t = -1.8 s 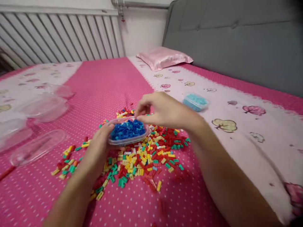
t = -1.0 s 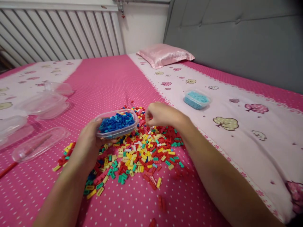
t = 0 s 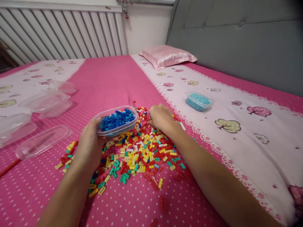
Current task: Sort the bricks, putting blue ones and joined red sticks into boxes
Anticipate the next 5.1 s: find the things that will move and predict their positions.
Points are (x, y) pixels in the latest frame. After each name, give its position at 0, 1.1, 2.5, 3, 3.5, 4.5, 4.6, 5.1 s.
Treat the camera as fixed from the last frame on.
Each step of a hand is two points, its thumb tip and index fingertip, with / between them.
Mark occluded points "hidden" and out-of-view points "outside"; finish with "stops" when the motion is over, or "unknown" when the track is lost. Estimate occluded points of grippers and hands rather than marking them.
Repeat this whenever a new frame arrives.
clear plastic box of dark blue bricks: hidden (115, 120) (109, 120) (112, 120) (112, 120) (111, 120) (113, 121) (127, 126)
right hand: (150, 121)/(151, 119) (140, 108)/(137, 110) (139, 126)/(139, 130) (142, 133)/(139, 132) (143, 132)/(138, 133) (142, 130)/(139, 130) (144, 124)/(142, 124) (123, 113)/(118, 113)

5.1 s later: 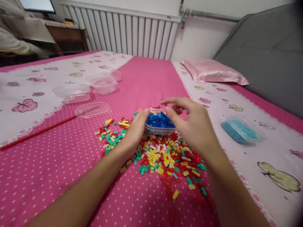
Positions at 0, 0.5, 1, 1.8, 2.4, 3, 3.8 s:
clear plastic box of dark blue bricks: (160, 122) (142, 108) (145, 112) (159, 122) (180, 113) (169, 120) (169, 120)
left hand: (150, 110)/(157, 114) (129, 102)/(135, 105) (133, 105)/(137, 109) (146, 106)/(157, 112) (143, 142)/(149, 139) (145, 135)/(150, 138) (148, 134)/(151, 137)
right hand: (166, 109)/(161, 107) (158, 138)/(156, 138) (163, 134)/(159, 135) (155, 134)/(160, 102) (171, 121)/(180, 99) (164, 128)/(168, 107) (165, 128)/(168, 107)

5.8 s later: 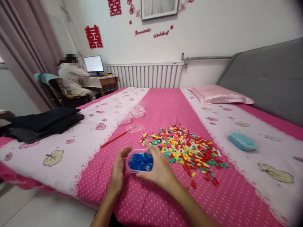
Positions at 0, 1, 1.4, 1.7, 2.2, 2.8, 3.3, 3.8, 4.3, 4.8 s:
clear plastic box of dark blue bricks: (141, 162) (137, 165) (139, 163) (139, 165) (140, 166) (147, 164) (149, 162) (150, 163) (150, 166) (154, 164)
left hand: (120, 155)/(128, 148) (126, 160)/(129, 153) (125, 157)/(129, 151) (125, 158)/(129, 152) (128, 157)/(132, 153) (135, 159)/(138, 149) (135, 159)/(136, 150) (143, 169)/(138, 153) (152, 178)/(139, 154) (136, 153)/(132, 140)
right hand: (137, 175)/(143, 144) (142, 172)/(146, 155) (162, 189)/(163, 167) (178, 200)/(175, 192) (180, 168)/(180, 170) (169, 132)/(169, 132) (172, 135)/(171, 135) (168, 144)/(162, 147) (167, 144)/(165, 145) (167, 143)/(165, 145)

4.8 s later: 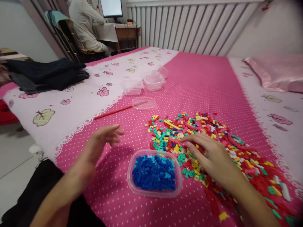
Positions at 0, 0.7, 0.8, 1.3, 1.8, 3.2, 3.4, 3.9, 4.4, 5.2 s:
left hand: (120, 158)/(125, 123) (165, 145)/(165, 146) (163, 142)/(161, 143) (145, 171)/(147, 163) (163, 146)/(165, 143) (162, 148)/(165, 145) (166, 147)/(163, 147) (166, 150)/(164, 148) (166, 165)/(168, 164) (166, 183)/(166, 157)
right hand: (186, 141)/(180, 143) (183, 141)/(177, 143) (183, 141)/(176, 142) (179, 142)/(172, 142) (175, 142)/(173, 141) (176, 149)/(170, 142) (173, 148)/(167, 141) (176, 149)/(173, 150) (175, 148)/(173, 150) (188, 143)/(181, 132)

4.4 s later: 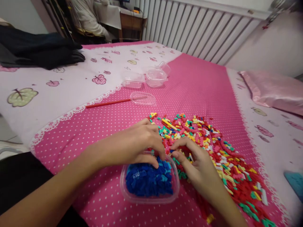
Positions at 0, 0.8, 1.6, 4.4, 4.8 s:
left hand: (163, 167)/(165, 166) (161, 186)/(164, 158) (154, 132)/(154, 134) (166, 145)/(171, 141) (160, 129)/(159, 127)
right hand: (173, 149)/(171, 151) (187, 146)/(181, 134) (180, 144)/(176, 138) (186, 151)/(181, 148) (187, 142)/(179, 143)

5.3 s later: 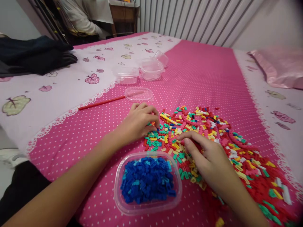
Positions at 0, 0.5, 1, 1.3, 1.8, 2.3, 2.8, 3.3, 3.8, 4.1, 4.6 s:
left hand: (158, 128)/(158, 128) (147, 177)/(148, 172) (155, 129)/(154, 133) (152, 131)/(152, 132) (162, 145)/(159, 146) (163, 141)/(162, 144) (158, 147)/(163, 148) (144, 175)/(161, 176) (147, 169)/(156, 158) (150, 167)/(163, 159) (162, 120)/(164, 122)
right hand: (184, 140)/(177, 142) (183, 140)/(176, 142) (194, 134)/(188, 136) (189, 137)/(184, 139) (188, 138)/(183, 139) (188, 138)/(183, 139) (186, 140)/(180, 141) (183, 142)/(179, 138) (182, 142)/(178, 140) (197, 135)/(191, 132) (193, 137)/(185, 135)

